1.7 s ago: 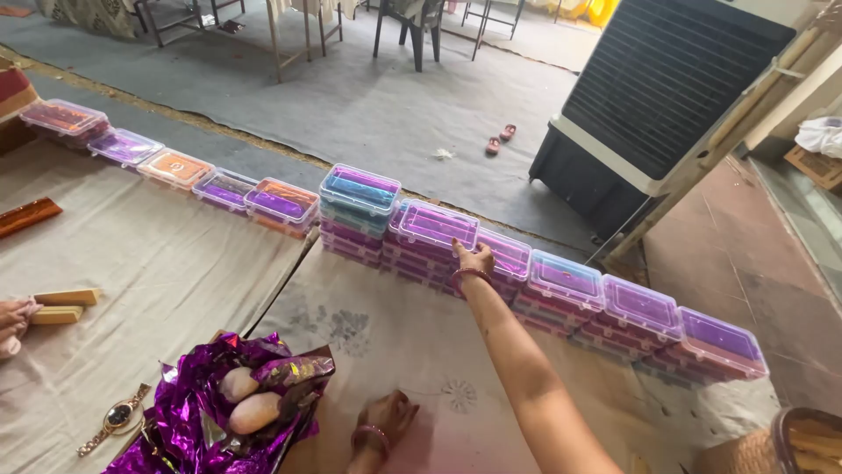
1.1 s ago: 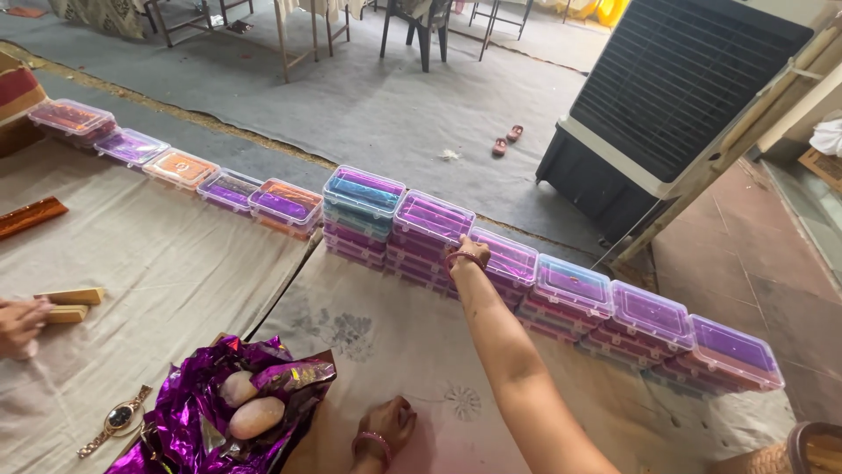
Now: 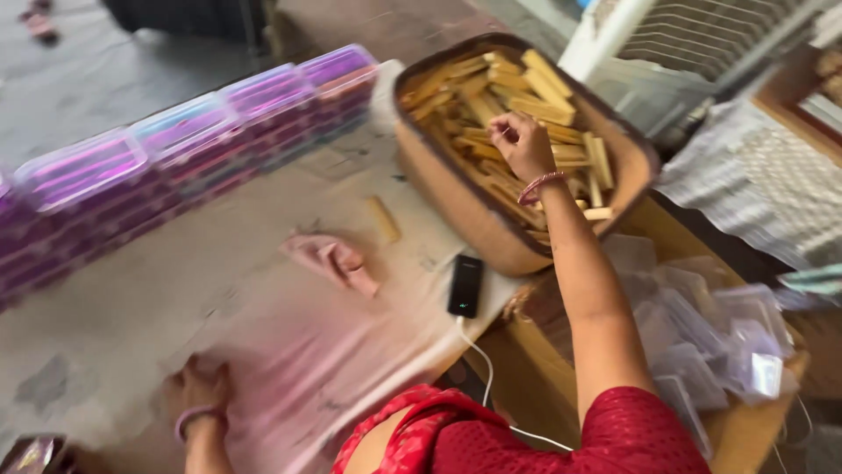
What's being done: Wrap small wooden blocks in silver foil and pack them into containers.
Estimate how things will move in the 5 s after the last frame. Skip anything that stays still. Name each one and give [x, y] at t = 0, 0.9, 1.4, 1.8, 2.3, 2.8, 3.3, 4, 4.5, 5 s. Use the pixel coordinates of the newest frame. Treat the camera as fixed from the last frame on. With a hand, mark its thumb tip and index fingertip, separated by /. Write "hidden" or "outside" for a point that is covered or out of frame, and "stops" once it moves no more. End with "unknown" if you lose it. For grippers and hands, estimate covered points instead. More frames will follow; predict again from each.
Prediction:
pink wiping cloth: [331, 261] [331, 261] [331, 261] [331, 261] [331, 261] [303, 234] [315, 250] stops
smooth wooden block: hidden hidden hidden hidden [361, 166] [291, 279] [292, 281] [270, 281] [277, 285] [257, 279]
wooden block: hidden hidden hidden hidden [376, 189] [301, 305] [299, 301] [296, 294] [301, 298] [294, 315]
slotted wooden block: hidden hidden hidden hidden hidden hidden hidden hidden [470, 83] [310, 274]
left hand: [224, 364]/[191, 358] [230, 382]/[214, 382] unknown
right hand: [489, 134]/[488, 128] [486, 174]/[494, 163] [507, 132]/[504, 111] [521, 139]/[511, 134] [386, 171]/[384, 154] [332, 255]/[318, 227] [366, 122]/[359, 89] [467, 138]/[455, 118] [490, 65]/[490, 63] [308, 243]/[301, 225]

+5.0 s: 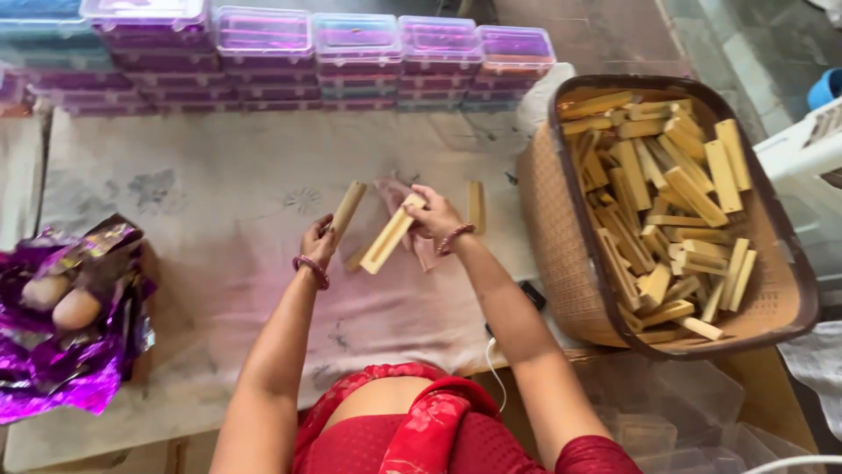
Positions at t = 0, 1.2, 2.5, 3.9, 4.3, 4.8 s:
pink wiping cloth: [405, 211] [411, 215] [381, 211] [402, 214] [373, 224] [356, 224]
smooth wooden block: [346, 212] [375, 236] [358, 241] [378, 238] [358, 244] [348, 240]
wooden block: [355, 259] [382, 250] [367, 263] [398, 252] hidden hidden
slotted wooden block: [392, 234] [370, 242] [351, 248] [371, 242] [397, 239] [391, 232]
left hand: [333, 228]/[328, 215] [360, 262]/[353, 233] [344, 259]/[337, 236] [357, 265]/[358, 243] [361, 266]/[360, 251] [350, 266]/[355, 253]
right hand: [407, 208]/[410, 191] [435, 211]/[422, 190] [382, 243]/[369, 224] [411, 236]/[401, 227] [383, 249]/[370, 242] [366, 259]/[363, 244]

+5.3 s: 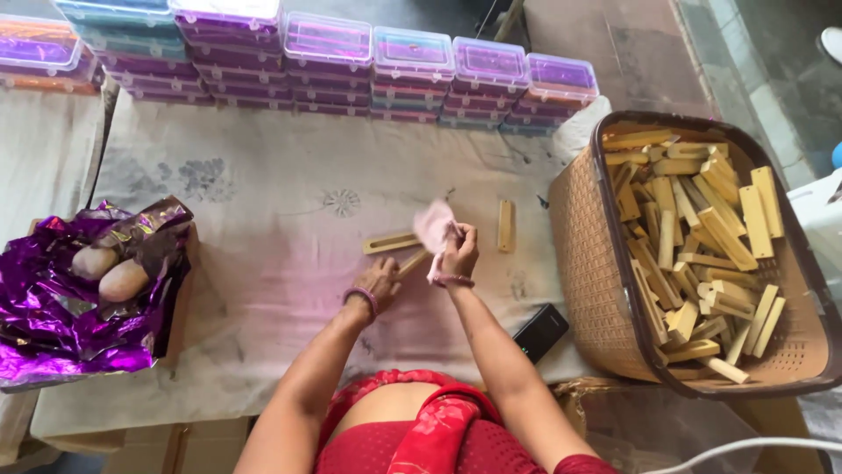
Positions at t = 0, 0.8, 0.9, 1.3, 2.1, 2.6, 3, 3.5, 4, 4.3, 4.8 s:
pink wiping cloth: [435, 229] [412, 218] [377, 235] [398, 208] [443, 226] [396, 238] [394, 252] [417, 264] [407, 278] [422, 278] [421, 278]
smooth wooden block: [412, 263] [392, 235] [353, 239] [393, 230] [414, 244] [386, 237] [384, 225] [390, 255] [385, 239] [393, 253] [408, 241]
slotted wooden block: [391, 242] [391, 242] [391, 242] [391, 242] [391, 242] [391, 242] [391, 242] [409, 243] [395, 246] [376, 260] [385, 256]
left hand: [397, 280]/[397, 266] [380, 240]/[380, 235] [361, 234]/[360, 229] [389, 237]/[401, 225] [392, 244]/[387, 240] [382, 237]/[385, 232] [380, 242]/[383, 229] [394, 252]/[395, 248] [386, 249]/[390, 238] [390, 260]/[389, 251] [396, 251]/[399, 251]
right hand: [450, 228]/[453, 229] [425, 215]/[420, 212] [397, 239]/[394, 234] [399, 231]/[419, 211] [443, 236]/[458, 223] [389, 254]/[403, 233] [391, 266]/[394, 253] [421, 272]/[429, 253] [420, 266]/[410, 246] [434, 268]/[422, 262] [405, 281]/[415, 257]

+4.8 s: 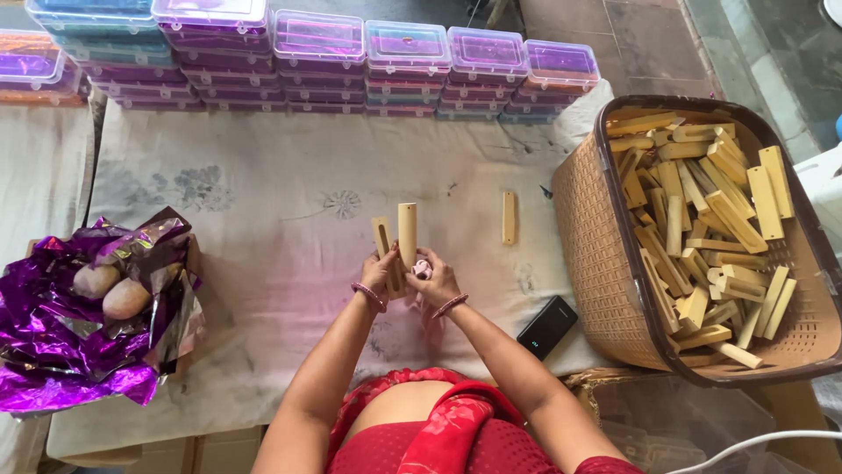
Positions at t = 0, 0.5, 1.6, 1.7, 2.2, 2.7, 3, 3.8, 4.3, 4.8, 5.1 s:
pink wiping cloth: [422, 271] [421, 266] [405, 244] [381, 256] [435, 266] [401, 265] [447, 253] [434, 231] [385, 255] [399, 236] [360, 258]
smooth wooden block: [408, 234] [380, 240] [396, 270] [429, 263] [408, 262] [390, 270] [409, 260] [411, 262] [405, 264] [399, 268] [428, 259]
slotted wooden block: [385, 250] [389, 265] [396, 275] [430, 269] [408, 267] [388, 275] [408, 264] [411, 266] [404, 268] [399, 271] [428, 262]
left hand: [396, 245]/[399, 245] [397, 246]/[397, 239] [389, 281]/[389, 262] [383, 282]/[382, 264] [391, 280]/[385, 260] [387, 283]/[379, 264] [392, 281]/[381, 263] [388, 282]/[380, 264] [381, 284]/[377, 262] [389, 279]/[382, 262] [380, 281]/[381, 268]
right hand: [407, 275]/[415, 250] [402, 266]/[410, 259] [407, 241]/[404, 232] [384, 257]/[382, 245] [437, 243]/[451, 227] [394, 282]/[394, 250] [444, 253]/[437, 233] [448, 244]/[439, 231] [403, 269]/[390, 254] [420, 253]/[410, 238] [379, 266]/[368, 256]

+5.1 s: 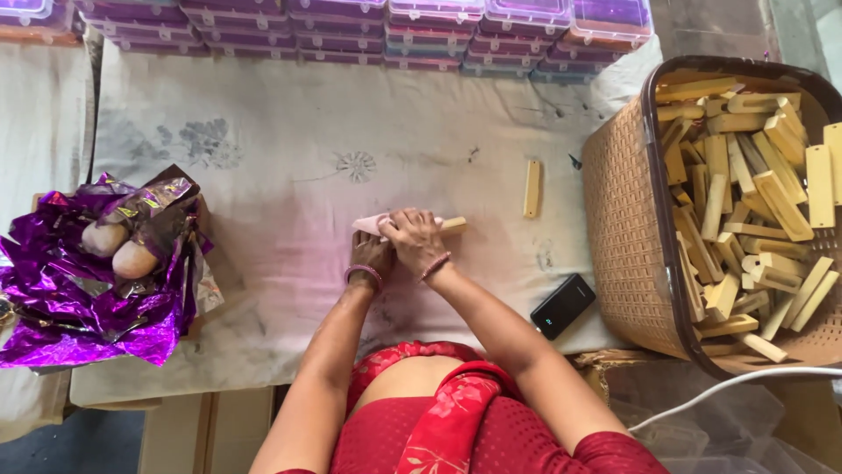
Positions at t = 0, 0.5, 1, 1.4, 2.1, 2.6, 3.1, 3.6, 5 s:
pink wiping cloth: [375, 224] [452, 195] [431, 210] [440, 197] [413, 193] [399, 219] [386, 219] [453, 180] [401, 224]
smooth wooden block: [445, 226] [421, 232] [407, 234] [430, 225] [406, 242] [418, 220] [415, 209] [433, 207] [414, 187]
slotted wooden block: [446, 230] [421, 236] [408, 243] [431, 241] [407, 252] [418, 230] [416, 220] [438, 228] [424, 297]
left hand: [393, 247]/[394, 233] [403, 246]/[398, 230] [401, 249]/[394, 226] [416, 247]/[420, 220] [398, 232]/[406, 225] [379, 220]/[404, 232] [387, 227]/[397, 226] [421, 226]/[424, 212] [391, 211]/[405, 208]
right hand: [395, 234]/[384, 222] [442, 227]/[448, 200] [413, 255]/[416, 217] [438, 229]/[438, 212] [410, 223]/[407, 207] [398, 257]/[397, 221] [385, 251]/[385, 219] [448, 194]/[451, 181] [404, 251]/[400, 246]

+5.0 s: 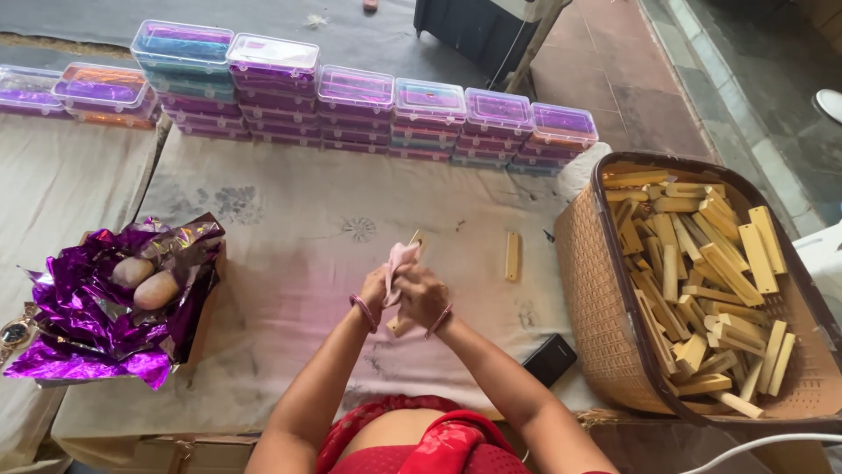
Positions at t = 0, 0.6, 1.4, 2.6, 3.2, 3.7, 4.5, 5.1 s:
pink wiping cloth: [399, 263] [402, 234] [409, 244] [439, 225] [438, 250] [452, 253] [421, 251] [417, 257]
smooth wooden block: [413, 245] [420, 240] [414, 227] [408, 267] [418, 265] [372, 259] stops
slotted wooden block: [401, 324] [401, 324] [401, 324] [401, 324] [401, 324] [429, 296] [410, 240] [415, 245]
left hand: [391, 262]/[404, 261] [396, 259]/[407, 262] [395, 251]/[409, 247] [391, 245]/[412, 258] [415, 279]/[412, 277] [418, 318]/[423, 296] [397, 253]/[409, 243] [397, 264]/[413, 263]
right hand: [400, 288]/[397, 282] [417, 269]/[411, 262] [401, 271]/[399, 248] [429, 254]/[421, 251] [443, 268]/[434, 262] [462, 259]/[458, 249] [402, 286]/[403, 271] [404, 290]/[400, 284]

